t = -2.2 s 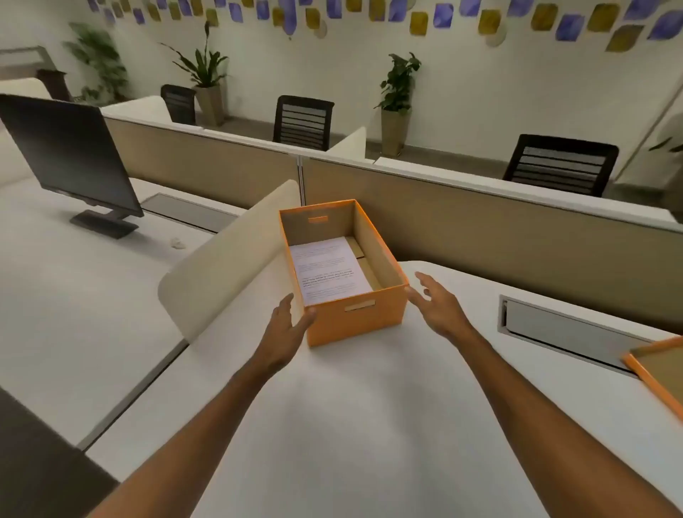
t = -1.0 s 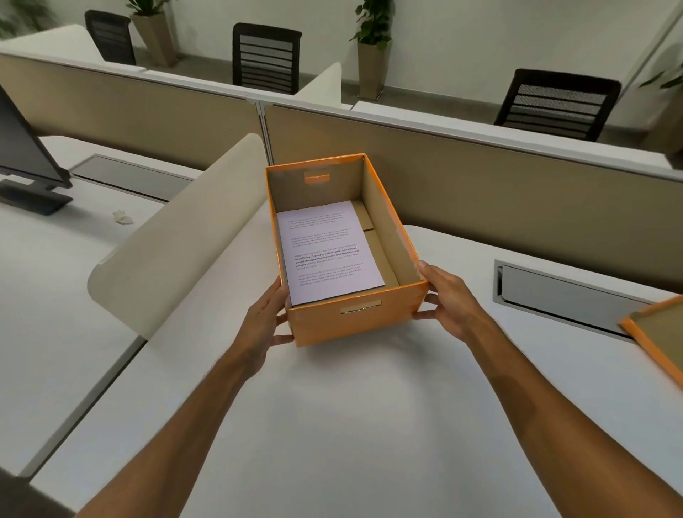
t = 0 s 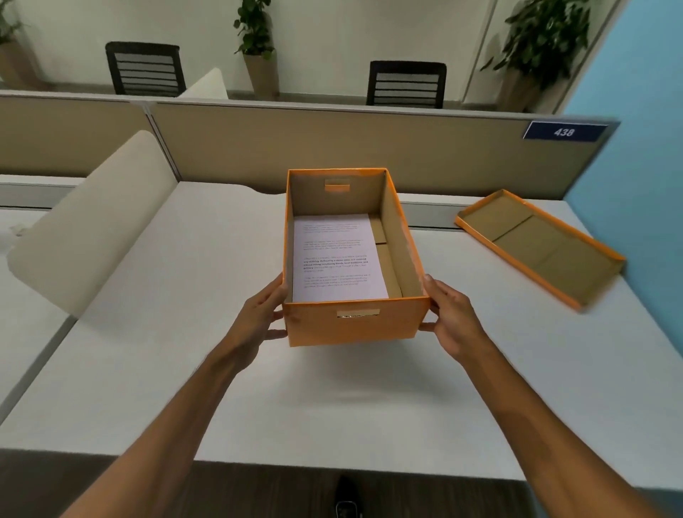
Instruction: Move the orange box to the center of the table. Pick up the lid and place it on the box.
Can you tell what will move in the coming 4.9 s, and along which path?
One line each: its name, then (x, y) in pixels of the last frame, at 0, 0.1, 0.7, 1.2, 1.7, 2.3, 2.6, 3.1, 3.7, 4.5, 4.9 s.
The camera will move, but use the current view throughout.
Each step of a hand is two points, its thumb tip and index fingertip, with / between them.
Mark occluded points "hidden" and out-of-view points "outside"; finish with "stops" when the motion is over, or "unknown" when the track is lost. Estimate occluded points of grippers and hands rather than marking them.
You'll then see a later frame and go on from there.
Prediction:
orange cardboard box: (350, 258) (358, 266) (394, 323) (394, 325) (355, 314) stops
orange box lid: (539, 247) (539, 247) (539, 247) (539, 247) (539, 247) (539, 247) (539, 247) (539, 247) (539, 247) (542, 237) (548, 232)
left hand: (288, 276)/(292, 265) (295, 290)/(298, 276) (331, 372)/(332, 348) (352, 383)/(341, 362) (435, 379)/(409, 338) (588, 339)/(572, 300) (590, 289)/(572, 260) (570, 256)/(551, 259) (549, 267)/(543, 272) (562, 248)/(553, 250) (572, 237)/(558, 236)
right hand: (427, 277)/(414, 277) (436, 292)/(423, 291) (483, 387)/(470, 378) (497, 396)/(484, 387) (549, 389)/(541, 368) (644, 347)/(640, 328) (642, 304)/(638, 292) (642, 292)/(635, 285) (604, 289)/(600, 291) (615, 273)/(604, 275) (640, 280)/(641, 277)

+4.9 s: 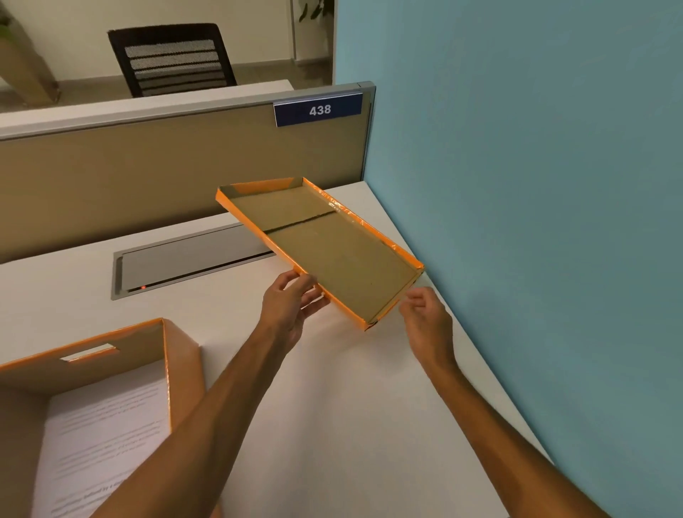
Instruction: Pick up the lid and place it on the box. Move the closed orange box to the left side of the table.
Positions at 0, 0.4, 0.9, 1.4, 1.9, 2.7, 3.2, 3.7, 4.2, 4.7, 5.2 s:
orange box lid: (322, 249) (313, 254) (299, 254) (285, 300) (145, 360) (66, 498) (91, 489) (93, 486) (115, 476) (133, 473) (143, 475)
left hand: (318, 275)/(312, 270) (289, 289)/(288, 282) (283, 355)/(257, 323) (246, 502)/(234, 463) outside outside outside outside outside outside outside
right hand: (401, 305)/(404, 297) (332, 364)/(343, 325) (361, 361)/(385, 333) (439, 484)/(457, 388) outside/(340, 474) outside outside outside (114, 490)/(149, 421) (117, 370)/(144, 326) (127, 358)/(148, 321)

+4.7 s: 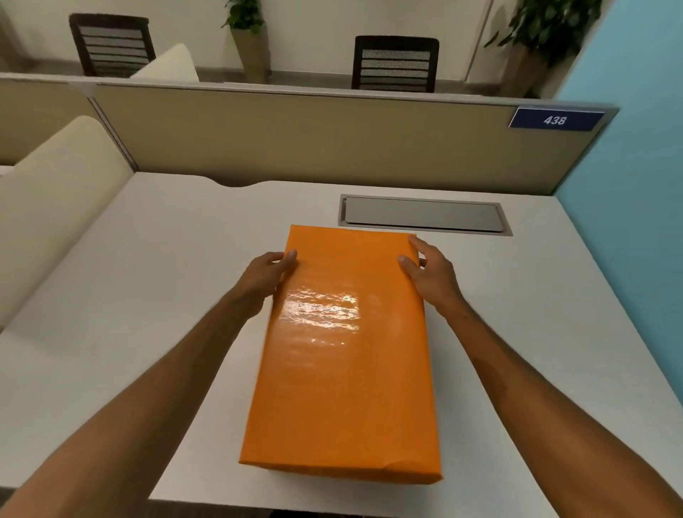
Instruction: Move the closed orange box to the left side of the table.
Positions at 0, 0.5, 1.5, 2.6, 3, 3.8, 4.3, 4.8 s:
orange cardboard box: (341, 478) (341, 478) (341, 478) (336, 472) (308, 438) (156, 333) (93, 276) (94, 262)
orange box lid: (347, 342) (348, 343) (349, 343) (342, 340) (308, 314) (161, 234) (108, 197) (108, 187)
left hand: (296, 248)/(288, 255) (296, 251)/(294, 257) (287, 303)/(277, 289) (283, 356)/(267, 323) (244, 326)/(231, 300) (93, 243)/(92, 228) (53, 200)/(53, 191) (54, 186)/(59, 180)
right hand: (401, 256)/(414, 236) (400, 253)/(411, 236) (412, 295)/(419, 278) (405, 363)/(421, 331) (370, 331)/(386, 299) (211, 246)/(240, 227) (136, 204)/(180, 193) (141, 194)/(176, 186)

